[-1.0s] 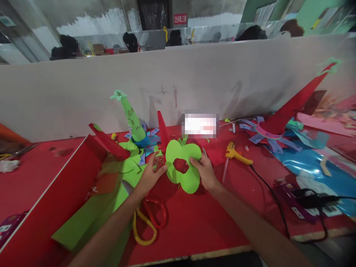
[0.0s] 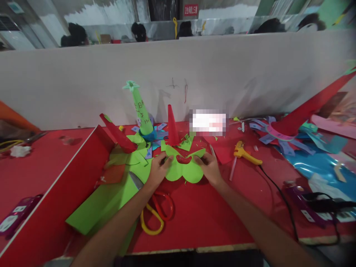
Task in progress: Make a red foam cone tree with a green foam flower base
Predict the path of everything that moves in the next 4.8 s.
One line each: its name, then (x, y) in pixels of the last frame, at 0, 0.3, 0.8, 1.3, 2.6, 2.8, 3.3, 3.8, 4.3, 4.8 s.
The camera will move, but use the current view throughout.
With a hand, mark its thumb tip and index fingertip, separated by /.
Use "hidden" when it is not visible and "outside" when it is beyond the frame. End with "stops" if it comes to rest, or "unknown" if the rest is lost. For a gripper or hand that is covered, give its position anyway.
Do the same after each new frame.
green foam flower with center hole: (184, 162) (184, 161) (186, 171) (185, 176) stops
left hand: (172, 156)/(169, 163) (176, 157)/(174, 155) (176, 159)/(168, 144) (177, 161)/(176, 155) stops
right hand: (194, 156)/(194, 159) (192, 157)/(191, 157) (190, 158)/(189, 158) (186, 162)/(188, 167) stops

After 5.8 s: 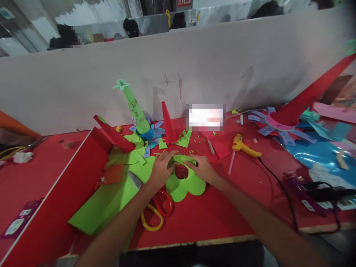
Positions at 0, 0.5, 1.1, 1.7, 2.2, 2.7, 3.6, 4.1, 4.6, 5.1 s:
green foam flower with center hole: (182, 174) (182, 173) (183, 160) (184, 164) (185, 165) (188, 164) (188, 171) stops
yellow hot glue gun: (241, 145) (241, 145) (241, 145) (241, 145) (239, 141) (237, 138) (202, 152) (201, 155) stops
left hand: (175, 162)/(177, 153) (173, 158)/(174, 150) (176, 157)/(168, 140) (174, 160)/(170, 144) (175, 158)/(172, 145) (177, 160)/(173, 144) (179, 166)/(178, 169) (173, 162)/(175, 163) stops
right hand: (182, 160)/(185, 164) (183, 159)/(186, 164) (198, 148)/(198, 156) (228, 140)/(228, 147) unknown

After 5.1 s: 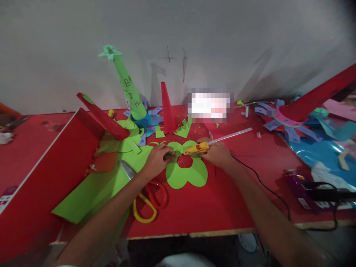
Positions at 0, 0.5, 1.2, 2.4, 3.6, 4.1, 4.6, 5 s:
yellow hot glue gun: (200, 148) (201, 149) (206, 146) (212, 147) stops
right hand: (200, 152)/(197, 146) (202, 150)/(199, 147) (207, 149)/(206, 149) (215, 149)/(214, 149) (217, 151)/(215, 151) (212, 150)/(212, 149) stops

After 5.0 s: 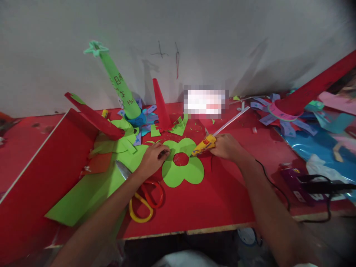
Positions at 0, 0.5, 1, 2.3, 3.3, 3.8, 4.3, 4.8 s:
yellow hot glue gun: (207, 144) (207, 143) (206, 146) (196, 155) (193, 155) (191, 155) (190, 154) (189, 153)
right hand: (211, 147)/(210, 146) (207, 148)/(209, 146) (210, 148)/(209, 148) (201, 155)/(198, 157) (193, 157)/(193, 152) (197, 155)/(189, 152) unknown

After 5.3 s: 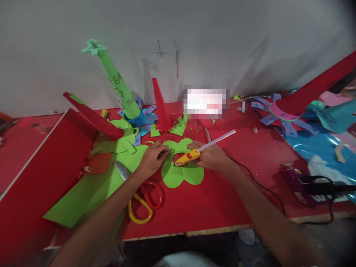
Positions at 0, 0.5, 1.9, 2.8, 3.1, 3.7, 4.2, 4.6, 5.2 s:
yellow hot glue gun: (191, 156) (190, 155) (190, 153) (190, 151) (191, 149) (196, 146) (198, 144) (198, 145) (205, 138)
right hand: (192, 156)/(189, 153) (195, 154)/(189, 153) (196, 152)/(190, 152) (192, 151)/(190, 150) (196, 149)/(192, 150) (201, 147)/(196, 147) (204, 147)/(198, 145) (198, 148)/(197, 145) (200, 144)/(205, 141)

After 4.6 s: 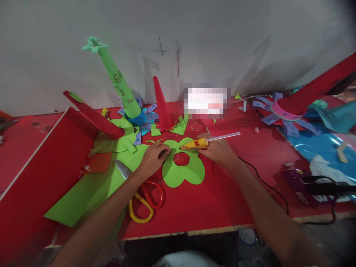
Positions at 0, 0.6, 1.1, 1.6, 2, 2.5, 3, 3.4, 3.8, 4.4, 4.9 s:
green foam flower with center hole: (182, 160) (182, 160) (182, 160) (182, 160) (181, 160) (188, 151) (202, 143) (203, 147) (208, 145) (214, 142) (209, 147)
yellow hot glue gun: (199, 144) (206, 137) (235, 138) (239, 138) (239, 138) (239, 138) (239, 138) (239, 138) hidden hidden hidden
small plain red foam cone: (162, 105) (162, 105) (162, 105) (162, 105) (162, 105) (162, 105) (163, 105) (164, 127) (161, 140) (168, 141) (168, 141)
left hand: (168, 151)/(170, 152) (167, 151)/(170, 152) (168, 151)/(169, 152) (168, 151)/(169, 152) (168, 151)/(170, 152) (160, 132)/(157, 123) (169, 104)/(160, 92) (170, 127)/(164, 117) (167, 137)/(164, 125) (137, 148)/(138, 138) (197, 171)/(205, 174)
right hand: (199, 147)/(198, 144) (201, 143)/(206, 140) (241, 133)/(242, 140) (198, 150)/(198, 150) (194, 150)/(194, 150) (203, 146)/(202, 142) (215, 140)/(215, 138) (217, 141)/(215, 139) (222, 138)/(222, 133) (226, 134)/(225, 130) (220, 138)/(218, 134)

